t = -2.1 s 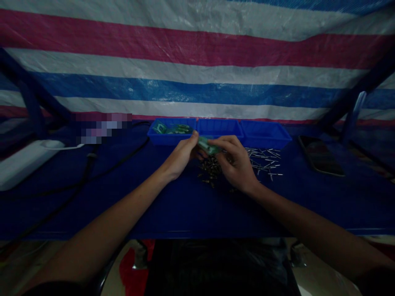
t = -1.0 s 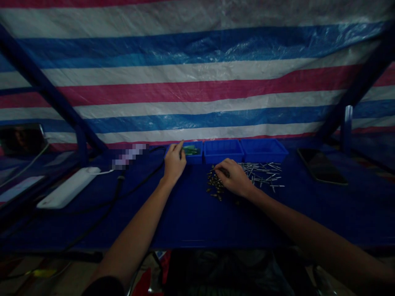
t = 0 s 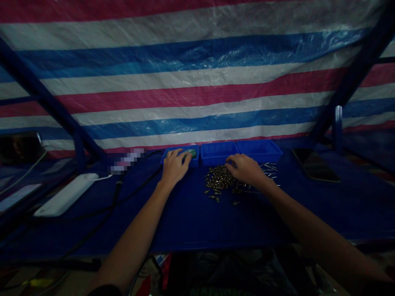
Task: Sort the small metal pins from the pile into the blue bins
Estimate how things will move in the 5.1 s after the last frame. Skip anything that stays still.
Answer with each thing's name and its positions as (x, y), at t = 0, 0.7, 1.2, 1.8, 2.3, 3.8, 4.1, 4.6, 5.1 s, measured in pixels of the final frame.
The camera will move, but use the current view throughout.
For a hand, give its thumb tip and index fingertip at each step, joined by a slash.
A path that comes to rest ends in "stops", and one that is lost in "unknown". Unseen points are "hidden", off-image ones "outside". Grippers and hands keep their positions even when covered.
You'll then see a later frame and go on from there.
bunch of long silver pins: (268, 173) (250, 176) (251, 183) (261, 180) stops
small brass pin: hidden hidden hidden hidden (214, 170) (213, 168) (217, 162) (228, 153) (230, 153)
left hand: (191, 155)/(190, 154) (215, 174)/(217, 166) (211, 168)/(213, 166) (211, 167)/(211, 158) (214, 172)/(214, 160) (212, 169)/(213, 169) (214, 173)/(214, 171) (211, 175)/(213, 172) (209, 174)/(212, 174)
right hand: (226, 165)/(227, 163) (256, 161)/(260, 165) (234, 167)/(240, 170) (219, 170)/(212, 163) (218, 172)/(215, 171) (217, 170)/(216, 170) (220, 163)/(220, 164) (232, 154)/(232, 153) (232, 154)/(231, 153)

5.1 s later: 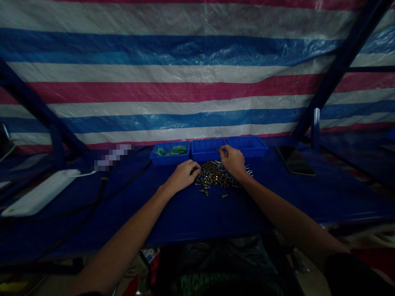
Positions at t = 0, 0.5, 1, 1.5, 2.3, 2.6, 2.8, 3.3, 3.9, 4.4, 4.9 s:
small brass pin: hidden hidden (195, 169) (199, 159) (202, 161) (203, 161) (203, 162) (203, 161) (202, 162) (219, 149) (221, 149)
left hand: (199, 170)/(201, 170) (193, 170)/(196, 169) (194, 171)/(196, 170) (197, 160)/(199, 158) (202, 160)/(202, 165) (202, 160)/(203, 166) (203, 164)/(204, 161) (203, 164)/(204, 162) (201, 163)/(199, 171) (191, 172)/(195, 169) (194, 175)/(196, 174)
right hand: (221, 151)/(220, 151) (221, 151)/(220, 150) (218, 153)/(217, 153) (205, 167)/(204, 166) (205, 165)/(204, 163) (206, 163)/(205, 163) (207, 162)/(205, 163) (206, 163)/(205, 164) (205, 165)/(204, 164) (221, 150)/(221, 150) (223, 150)/(222, 149)

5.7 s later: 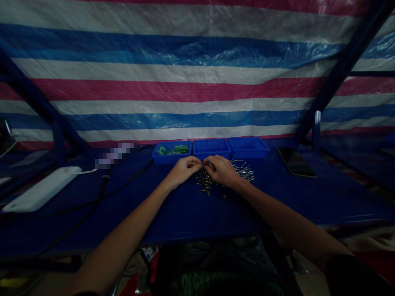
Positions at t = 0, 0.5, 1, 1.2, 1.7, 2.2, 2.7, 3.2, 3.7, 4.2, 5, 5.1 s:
small brass pin: (202, 164) (203, 163) (203, 163) (203, 163) (208, 158) (222, 149) hidden hidden hidden hidden hidden hidden
small brass pin: hidden hidden hidden hidden hidden hidden (199, 167) (202, 163) (202, 162) stops
left hand: (203, 166)/(202, 166) (201, 163)/(201, 168) (203, 166)/(203, 165) (202, 164)/(202, 169) (199, 167)/(202, 168) (198, 174)/(200, 173) (199, 167)/(199, 167) (202, 163)/(200, 169) (202, 163)/(200, 170) (202, 167)/(205, 162) (202, 162)/(200, 171) (202, 163)/(200, 171)
right hand: (206, 168)/(204, 166) (206, 165)/(205, 164) (207, 165)/(206, 166) (206, 167)/(205, 165) (209, 160)/(210, 162) (223, 149)/(224, 151) (222, 151)/(222, 151) (205, 168)/(205, 167) (205, 166)/(204, 165) (206, 164)/(207, 167) (206, 165)/(204, 164) (207, 162)/(207, 164)

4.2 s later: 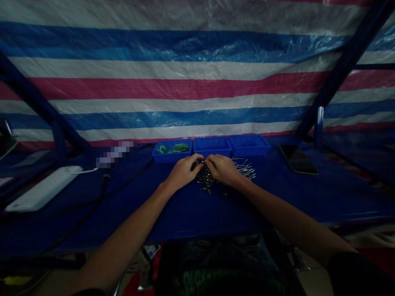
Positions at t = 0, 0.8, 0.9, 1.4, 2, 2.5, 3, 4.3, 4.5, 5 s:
small brass pin: (204, 161) (203, 159) (205, 159) (223, 144) hidden hidden hidden hidden hidden hidden
small brass pin: hidden hidden hidden (200, 170) (203, 163) (203, 161) (204, 160) (216, 143) (215, 146) hidden
small brass pin: hidden hidden hidden hidden hidden hidden hidden (196, 177) (196, 177) (198, 163)
left hand: (203, 166)/(205, 160) (202, 160)/(200, 169) (202, 161)/(201, 169) (201, 171)/(200, 170) (203, 165)/(203, 165) (201, 163)/(203, 164) (204, 164)/(205, 158) (195, 177)/(196, 171) (195, 178)/(195, 176) (197, 168)/(194, 167)
right hand: (206, 162)/(207, 165) (206, 163)/(204, 162) (207, 160)/(207, 162) (224, 146)/(224, 147) (218, 152)/(218, 148) (207, 163)/(204, 161) (207, 160)/(208, 165) (218, 145)/(218, 146) (215, 147)/(215, 145) (202, 166)/(198, 165)

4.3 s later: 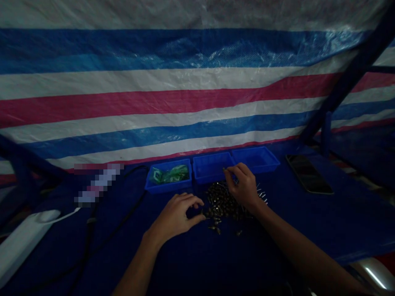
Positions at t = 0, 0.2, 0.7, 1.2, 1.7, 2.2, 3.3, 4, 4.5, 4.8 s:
small brass pin: (206, 215) (205, 212) (206, 196) (205, 199) (209, 205) (208, 204) (230, 173) (232, 170) hidden hidden
left hand: (205, 216)/(205, 206) (203, 214)/(203, 211) (205, 202)/(202, 201) (205, 203)/(204, 199) (209, 209)/(211, 206) (208, 208)/(211, 209) (209, 214)/(214, 212) (204, 211)/(209, 207) (206, 210)/(206, 207) (206, 208)/(205, 206)
right hand: (227, 172)/(226, 171) (223, 171)/(222, 168) (211, 200)/(206, 199) (212, 206)/(206, 205) (211, 204)/(214, 208) (214, 206)/(210, 205) (233, 174)/(234, 174) (234, 171)/(235, 171) (214, 210)/(208, 202) (214, 209)/(210, 207)

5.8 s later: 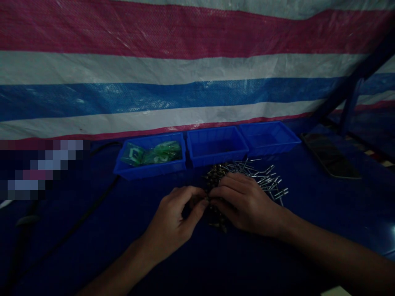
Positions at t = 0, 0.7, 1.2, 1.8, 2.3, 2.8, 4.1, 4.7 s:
small brass pin: (208, 198) (239, 148) hidden hidden hidden hidden hidden hidden
small brass pin: hidden (210, 206) (212, 206) (211, 200) (211, 203) (209, 199) hidden hidden
left hand: (205, 201)/(207, 202) (207, 209)/(210, 207) (207, 208)/(211, 207) (204, 204)/(210, 201) (206, 208)/(210, 204) (205, 203)/(209, 207) stops
right hand: (215, 204)/(211, 200) (242, 150)/(242, 148) (227, 179)/(221, 172) (217, 207)/(215, 204) (215, 207)/(220, 211) (215, 204)/(212, 200) (214, 214)/(210, 204) (218, 209)/(216, 202)

